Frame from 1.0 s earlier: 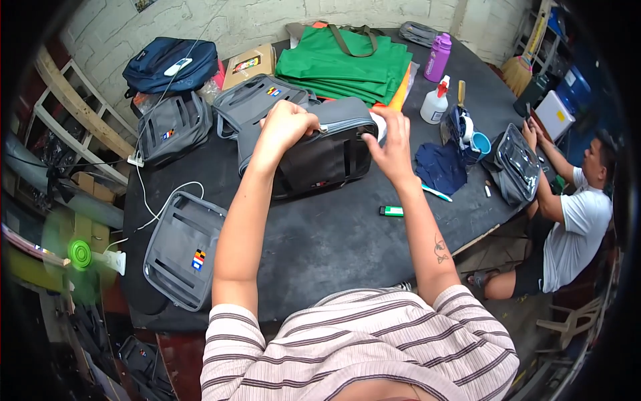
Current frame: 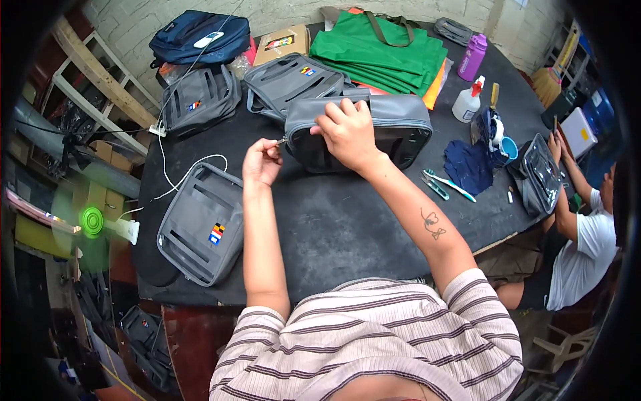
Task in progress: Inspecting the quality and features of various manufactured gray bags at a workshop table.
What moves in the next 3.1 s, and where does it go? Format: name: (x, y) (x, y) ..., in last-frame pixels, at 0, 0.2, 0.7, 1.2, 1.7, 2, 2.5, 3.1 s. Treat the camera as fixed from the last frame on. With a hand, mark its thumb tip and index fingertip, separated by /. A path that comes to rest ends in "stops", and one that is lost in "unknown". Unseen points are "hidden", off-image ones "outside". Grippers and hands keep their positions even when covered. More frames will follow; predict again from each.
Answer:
gray zippered bag with clear front panel: (358, 133) (361, 133) (358, 133) (340, 137) (311, 129) (312, 129) (322, 123) (322, 132)
left hand: (273, 140)/(268, 148) (285, 154)/(280, 161) (303, 140)/(286, 121) (289, 140)/(285, 139) (296, 128)/(290, 116) (298, 120)/(289, 116) (292, 128)/(286, 106) (285, 162)/(253, 140)
right hand: (315, 132)/(325, 126) (319, 119)/(328, 117) (365, 133)/(363, 101) (379, 120)/(378, 110) (334, 115)/(332, 104) (334, 105)/(335, 97) (376, 97)/(366, 79) (406, 143)/(410, 113)

